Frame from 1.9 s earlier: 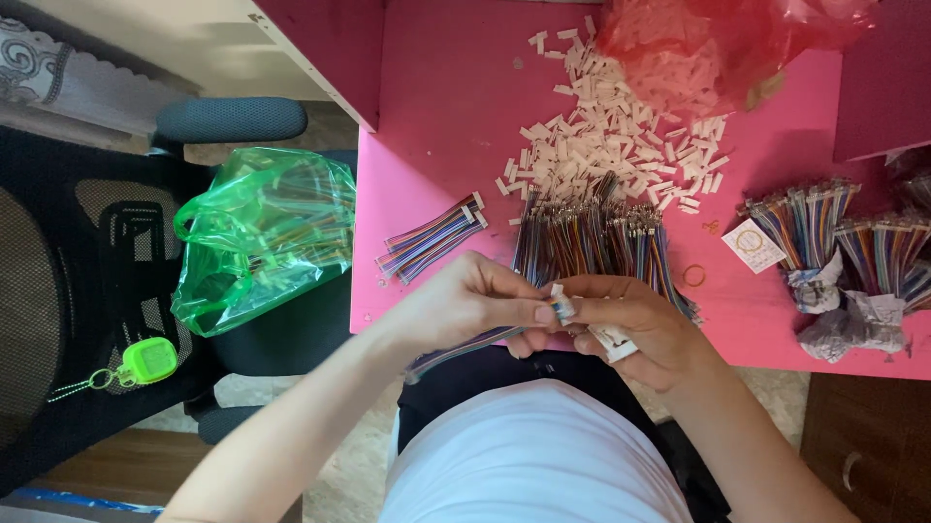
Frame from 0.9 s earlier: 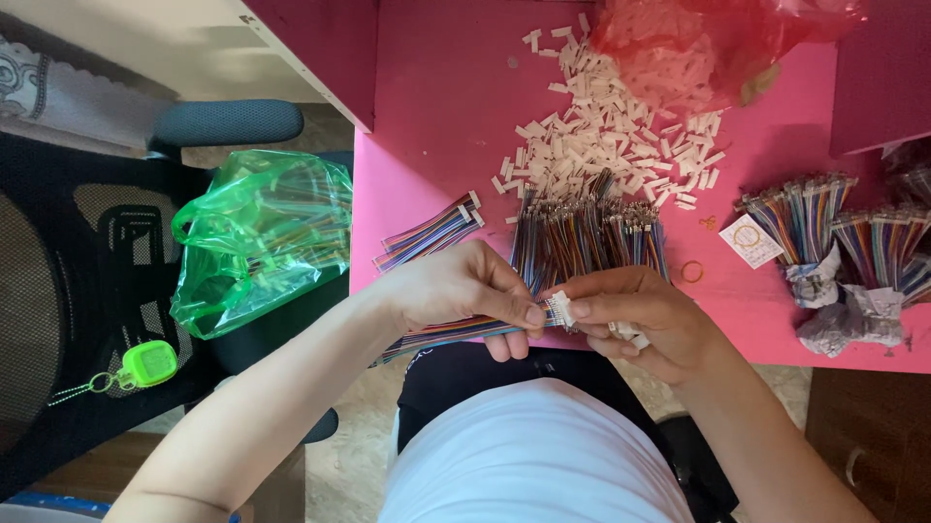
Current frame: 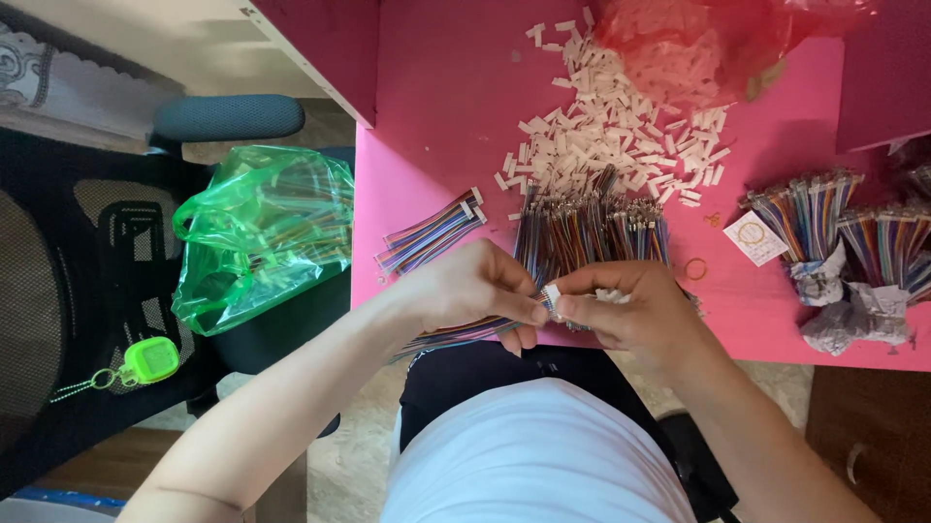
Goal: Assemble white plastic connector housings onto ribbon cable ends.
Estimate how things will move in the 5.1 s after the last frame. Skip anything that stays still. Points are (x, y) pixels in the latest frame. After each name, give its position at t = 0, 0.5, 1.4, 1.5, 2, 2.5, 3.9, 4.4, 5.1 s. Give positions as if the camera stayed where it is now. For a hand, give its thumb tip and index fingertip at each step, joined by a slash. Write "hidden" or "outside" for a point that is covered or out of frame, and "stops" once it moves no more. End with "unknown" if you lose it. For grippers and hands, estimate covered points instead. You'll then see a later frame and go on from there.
rainbow ribbon cable: (473, 330) (488, 332) (491, 319) (493, 320) (518, 304) (474, 263) hidden hidden hidden
rainbow ribbon cable: hidden hidden hidden hidden hidden hidden (582, 259) (529, 234) (508, 311)
white connector housing: (553, 299) (553, 300) (555, 292) (555, 293) (555, 298) (509, 246) hidden hidden hidden
handful of white connector housings: (614, 298) (611, 301) (613, 312) (611, 311) (613, 308) hidden hidden (605, 321) (614, 308)
left hand: (541, 316)/(534, 326) (536, 308)/(535, 331) (542, 326)/(531, 338) (534, 327)/(524, 340) (533, 326)/(520, 331) (497, 265)/(497, 265) (528, 298)/(574, 286) (548, 276)/(566, 276) (528, 238)/(545, 234)
right hand: (564, 304)/(554, 296) (564, 304)/(556, 295) (570, 296)/(558, 285) (569, 296)/(556, 288) (572, 299)/(556, 295) (596, 263)/(586, 257) (576, 337)/(570, 347) (558, 324)/(556, 332) (582, 299)/(589, 316)

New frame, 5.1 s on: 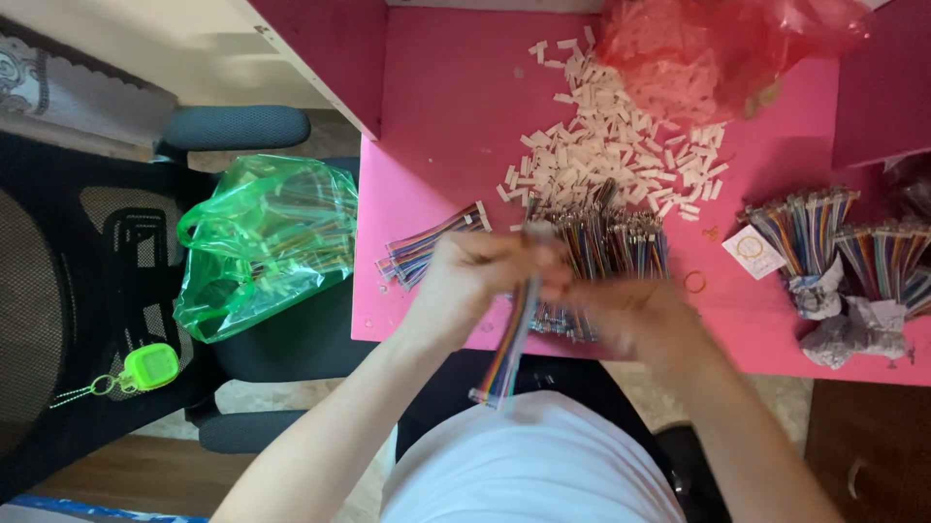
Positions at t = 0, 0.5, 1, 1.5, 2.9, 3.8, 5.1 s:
rainbow ribbon cable: (515, 323) (520, 343) (521, 346) (512, 338) (494, 349) (484, 349) (473, 342)
white connector housing: hidden hidden hidden hidden (590, 273) (576, 317) (567, 315)
handful of white connector housings: (619, 321) (627, 311) (626, 315) (625, 314) (621, 320) (623, 347) (628, 330)
left hand: (535, 252)/(552, 247) (576, 295)/(583, 302) (575, 297)/(584, 302) (566, 290)/(577, 294) (547, 308)/(559, 320) (546, 325)/(552, 340) (548, 326)/(541, 342)
right hand: (587, 311)/(594, 327) (595, 253)/(595, 290) (592, 256)/(587, 282) (613, 248)/(589, 291) (601, 283)/(581, 275) (593, 310)/(574, 306) (582, 317)/(570, 309)

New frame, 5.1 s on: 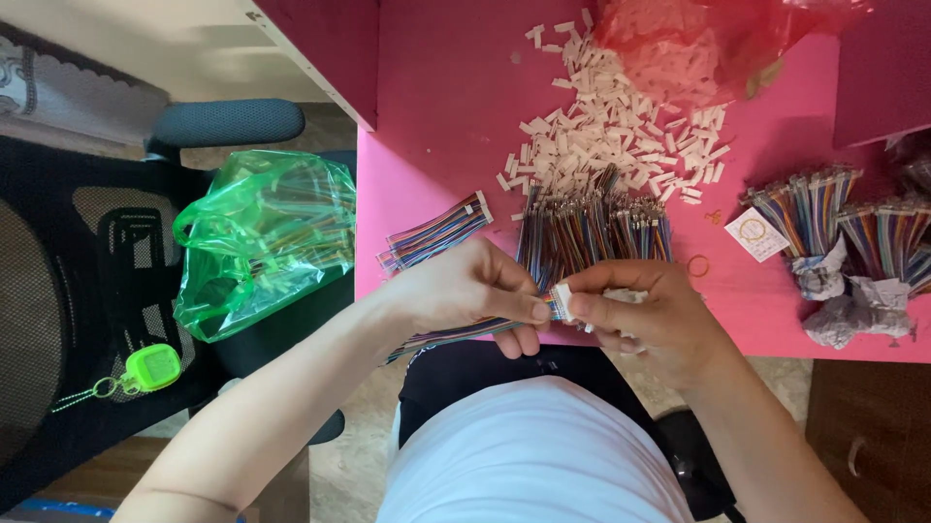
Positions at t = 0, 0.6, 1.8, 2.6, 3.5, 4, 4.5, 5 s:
rainbow ribbon cable: (468, 330) (478, 331) (437, 234) hidden hidden hidden hidden hidden
rainbow ribbon cable: hidden hidden hidden (571, 274) (564, 227) (561, 221) (553, 216) (537, 255)
white connector housing: (563, 301) (556, 303) (480, 211) hidden hidden hidden hidden hidden
handful of white connector housings: (626, 314) (615, 306) (721, 282) (640, 360) (623, 320) (632, 318) (633, 309) (622, 334)
left hand: (544, 312)/(537, 328) (541, 315)/(538, 335) (481, 231)/(474, 203) (565, 322)/(566, 295) (571, 301)/(593, 296) (572, 299)/(588, 300) (572, 285)/(592, 280) (519, 195)/(543, 198)
right hand: (579, 302)/(566, 295) (566, 309)/(559, 301) (734, 220)/(716, 239) (603, 317)/(602, 335) (581, 316)/(577, 326) (582, 317)/(583, 327) (587, 309)/(587, 323) (575, 332)/(585, 348)

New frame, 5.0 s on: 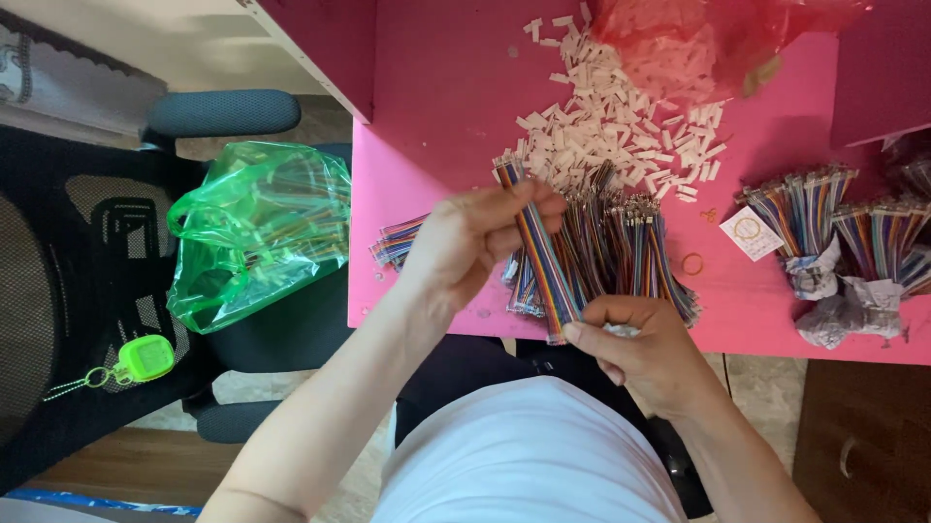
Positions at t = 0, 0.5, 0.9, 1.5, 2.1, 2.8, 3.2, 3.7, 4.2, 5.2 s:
rainbow ribbon cable: (535, 250) (539, 326) (535, 327) (526, 335) (508, 321) (491, 315) (493, 330) (478, 330) (469, 329) (463, 329)
white connector housing: hidden hidden hidden hidden hidden hidden hidden (571, 298) (561, 298) (548, 295)
handful of white connector housings: (620, 330) (654, 311) (641, 314) (638, 326) (622, 297) (606, 299) (609, 286) (623, 297) (625, 295) (596, 299)
left hand: (518, 188)/(542, 192) (582, 280)/(589, 284) (581, 282)/(586, 287) (576, 287)/(582, 293) (558, 266)/(570, 272) (545, 279)/(558, 284) (559, 308)/(561, 323) (546, 313)/(547, 328) (544, 311)/(540, 328) (535, 307)/(529, 327)
right hand: (572, 328)/(582, 344) (607, 229)/(622, 286) (592, 242)/(578, 260) (605, 237)/(612, 300) (628, 238)/(583, 238) (576, 280)/(558, 273) (583, 279)/(567, 274) (589, 298)/(570, 284) (581, 301)/(563, 284) (560, 302)/(554, 287)

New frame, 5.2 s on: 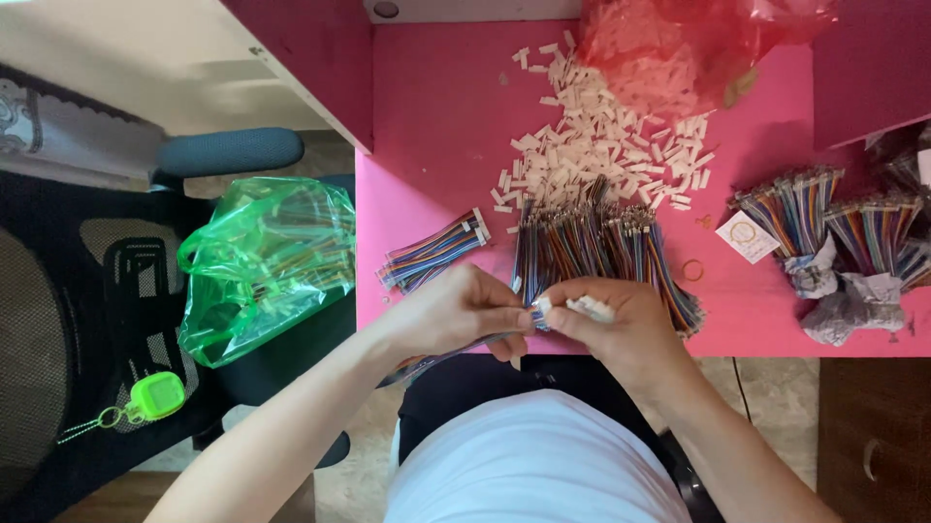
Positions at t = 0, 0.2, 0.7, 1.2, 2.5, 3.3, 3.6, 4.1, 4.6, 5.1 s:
rainbow ribbon cable: (463, 344) (472, 332) (513, 305) (510, 305) hidden hidden hidden hidden hidden hidden
rainbow ribbon cable: hidden hidden hidden hidden hidden (599, 257) (580, 242) (536, 294) (534, 328) (529, 327)
handful of white connector housings: (591, 308) (586, 306) (594, 299) (583, 301) (716, 276) (652, 313) (620, 331) hidden hidden hidden
left hand: (530, 320)/(526, 339) (531, 315)/(521, 330) (542, 312)/(532, 326) (526, 313)/(513, 327) (622, 351)/(604, 318) (599, 325)/(591, 288) (583, 312)/(598, 307) (542, 238)/(561, 233) (569, 294)/(581, 294) (572, 286)/(579, 297)
right hand: (556, 313)/(549, 299) (553, 314)/(546, 299) (559, 308)/(555, 295) (554, 305)/(547, 293) (687, 239)/(673, 265) (607, 329)/(622, 355) (581, 340)/(574, 342) (591, 318)/(570, 326) (592, 247)/(564, 259) (581, 246)/(562, 256)

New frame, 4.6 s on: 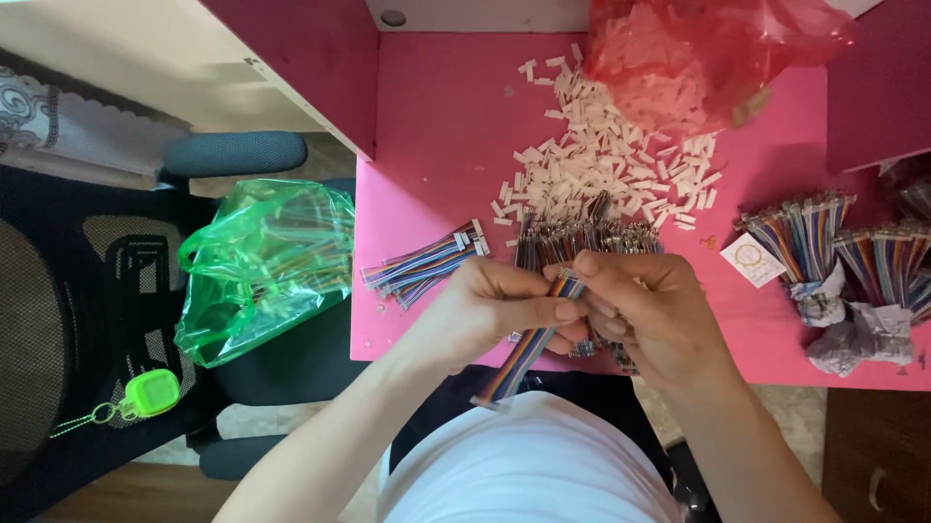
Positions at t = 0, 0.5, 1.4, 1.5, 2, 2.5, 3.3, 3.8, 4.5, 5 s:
rainbow ribbon cable: (531, 341) (526, 340) (505, 345) (507, 343) (504, 329) (486, 350) (474, 339) stops
handful of white connector housings: hidden hidden (633, 286) (620, 286) (603, 298) (627, 301) (628, 310) (639, 306) (634, 307) (627, 306)
left hand: (566, 310)/(578, 309) (569, 301)/(577, 312) (545, 304)/(559, 314) (549, 312)/(564, 320) (552, 298)/(563, 312) (548, 333)/(556, 345) (547, 326)/(539, 343) (540, 326)/(535, 345) (542, 327)/(535, 342) (538, 321)/(535, 337)
right hand: (591, 264)/(564, 274) (581, 262)/(562, 270) (639, 235)/(603, 242) (635, 254)/(608, 243) (578, 294)/(559, 266) (586, 312)/(556, 299) (587, 298)/(559, 293) (588, 318)/(565, 299) (586, 315)/(564, 298) (580, 314)/(563, 301)

